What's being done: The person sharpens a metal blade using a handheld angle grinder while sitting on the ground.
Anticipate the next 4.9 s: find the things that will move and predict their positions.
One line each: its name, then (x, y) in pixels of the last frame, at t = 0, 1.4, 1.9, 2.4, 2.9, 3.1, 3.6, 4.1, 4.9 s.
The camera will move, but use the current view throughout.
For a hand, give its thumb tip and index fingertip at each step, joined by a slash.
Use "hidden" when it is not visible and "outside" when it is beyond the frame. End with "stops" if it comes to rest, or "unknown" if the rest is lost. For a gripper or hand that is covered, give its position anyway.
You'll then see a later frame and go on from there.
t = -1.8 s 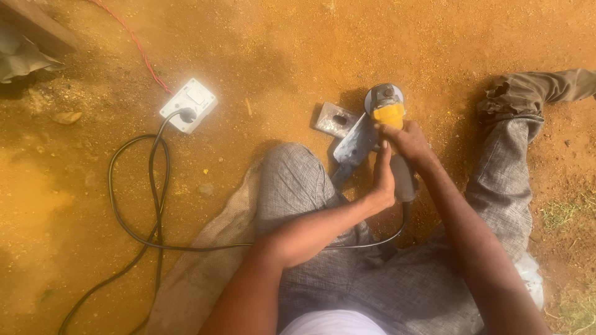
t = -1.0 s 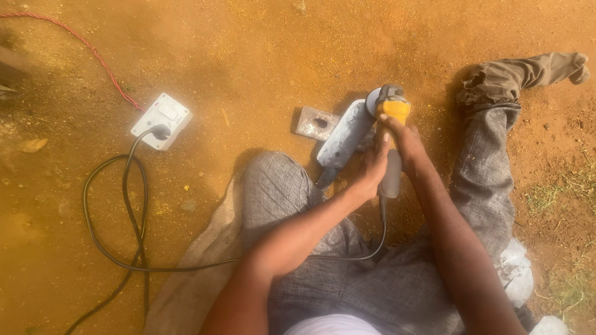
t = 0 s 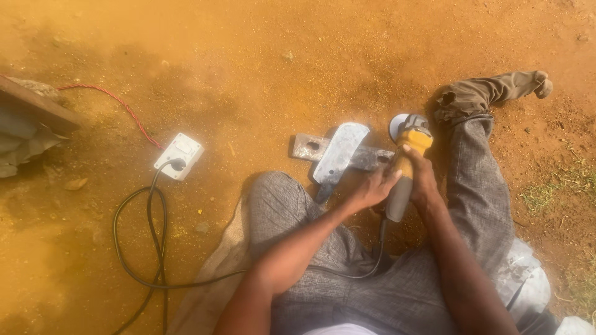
yellow and black angle grinder: (407, 160) (451, 159) (442, 158) (445, 159) (449, 170) (436, 175) (421, 174) (422, 167) (417, 175)
metal cleaver blade: (338, 156) (353, 142) (358, 140) (357, 140) (387, 135) (401, 139) (401, 136) (403, 141) (388, 138)
left hand: (397, 173)/(393, 180) (312, 157)/(311, 156) (315, 151)/(311, 153) (311, 147)/(309, 147) (356, 103)/(357, 102) (367, 115)/(372, 112) (382, 106)/(383, 107) (397, 105)/(400, 106) (393, 103)/(391, 101)
right hand: (408, 149)/(398, 153) (454, 149)/(447, 137) (442, 151)/(437, 140) (451, 150)/(443, 138) (452, 160)/(440, 148) (436, 162)/(426, 154) (421, 161)/(409, 155) (420, 156)/(414, 152) (417, 160)/(408, 157)

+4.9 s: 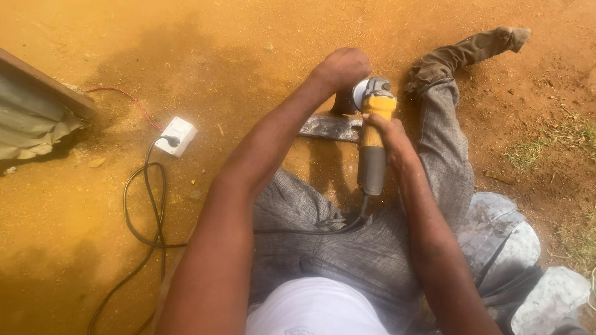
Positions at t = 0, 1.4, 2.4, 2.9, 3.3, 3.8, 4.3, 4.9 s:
yellow and black angle grinder: (374, 132) (378, 141) (375, 143) (371, 142) (369, 136) (374, 142) (369, 134) (375, 146)
metal cleaver blade: (344, 101) (350, 109) (346, 106) (345, 106) (343, 108) (349, 113) (349, 111) (317, 114)
left hand: (354, 74)/(351, 73) (365, 86)/(360, 86) (344, 85)/(345, 87) (344, 78)/(343, 83) (353, 87)/(354, 88) (349, 93)/(347, 94) (360, 95)/(355, 91) (289, 117)/(283, 120)
right hand: (368, 116)/(367, 118) (368, 128)/(370, 126) (369, 129)/(368, 125) (363, 128)/(362, 127) (360, 124)/(360, 125) (367, 129)/(367, 130) (360, 122)/(361, 120) (369, 131)/(369, 131)

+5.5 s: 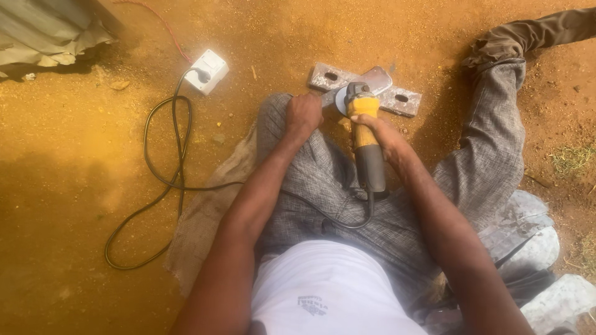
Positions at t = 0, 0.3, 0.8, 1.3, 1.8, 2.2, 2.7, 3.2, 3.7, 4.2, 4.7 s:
yellow and black angle grinder: (365, 132) (380, 132) (383, 128) (375, 127) (397, 120) (405, 148) (416, 144) (428, 140) (440, 135) (435, 135) (437, 122)
metal cleaver blade: (363, 86) (359, 87) (354, 94) (357, 86) (343, 90) (141, 103) (3, 255) (23, 225) stops
black power cord: (175, 181) (175, 181) (175, 181) (175, 181) (175, 181) (175, 181) (175, 181) (192, 156) (198, 184) hidden hidden
left hand: (314, 113)/(309, 111) (313, 109)/(310, 111) (335, 139)/(335, 144) (333, 136)/(335, 138) (326, 140)/(327, 128) (183, 176)/(175, 164) (61, 292)/(68, 299) (158, 214)/(146, 206) (204, 178)/(193, 189) outside outside
right hand: (355, 121)/(357, 119) (371, 119)/(374, 120) (378, 116)/(376, 110) (366, 116)/(362, 115) (394, 104)/(388, 101) (392, 102)/(388, 98) (325, 110)/(323, 108) (290, 111)/(292, 108) (449, 120)/(438, 118) (437, 129)/(425, 118) (446, 114)/(434, 107)

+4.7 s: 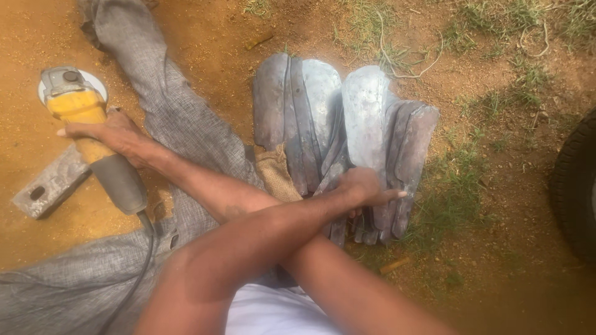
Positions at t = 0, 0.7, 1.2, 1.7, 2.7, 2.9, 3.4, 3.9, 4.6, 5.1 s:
yellow and black angle grinder: (91, 138) (97, 158) (108, 134) (94, 129) (100, 138) (107, 132) (85, 156) (84, 168) (72, 179) (89, 158)
metal cleaver blade: (413, 160) (313, 126) outside outside outside outside outside outside outside (1, 191)
left hand: (399, 192)/(364, 196) (345, 121)/(346, 128) outside (43, 219)/(31, 221) (45, 218)/(42, 223) (40, 215)/(38, 223) (42, 213)/(38, 221) (49, 210)/(43, 218) stops
right hand: (67, 135)/(76, 129) (68, 153)/(71, 151) (74, 126)/(84, 121) (62, 119)/(78, 114) (64, 128)/(83, 135) (74, 120)/(88, 127) (52, 156)/(79, 147) (48, 168)/(76, 155) (42, 181)/(65, 168) (51, 159)/(75, 151)

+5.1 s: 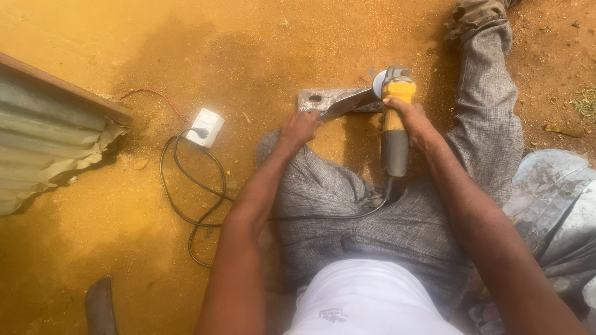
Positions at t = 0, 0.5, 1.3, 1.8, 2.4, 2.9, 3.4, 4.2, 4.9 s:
yellow and black angle grinder: (397, 118) (385, 121) (408, 112) (407, 113) (398, 112) (376, 122) (378, 123) (360, 130) (414, 116)
right hand: (384, 103)/(387, 105) (376, 108)/(376, 110) (401, 95)/(397, 100) (404, 94)/(398, 100) (390, 99)/(394, 100) (366, 109)/(369, 106) (369, 111)/(374, 108) (348, 122)/(352, 120) (412, 94)/(405, 101)

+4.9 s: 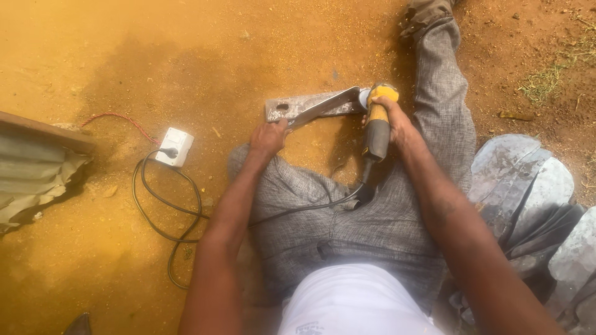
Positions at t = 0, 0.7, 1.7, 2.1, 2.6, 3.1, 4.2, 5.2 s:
yellow and black angle grinder: (379, 119) (394, 111) (379, 105) (365, 105) (334, 94) (334, 95) (328, 96) (323, 96)
metal cleaver blade: (326, 106) (307, 105) (301, 115) (284, 120) stops
left hand: (288, 130)/(280, 131) (277, 128)/(274, 122) (297, 150)/(294, 146) (357, 111)/(362, 119) (338, 98)/(342, 97) (334, 97)/(341, 108) (323, 97)/(343, 106) (318, 98)/(336, 102)
right hand: (374, 99)/(370, 105) (386, 99)/(387, 97) (370, 92)/(367, 89) (345, 91)/(350, 96) (321, 76)/(323, 90) (318, 76)/(322, 93) (318, 81)/(325, 97) (311, 82)/(321, 96)

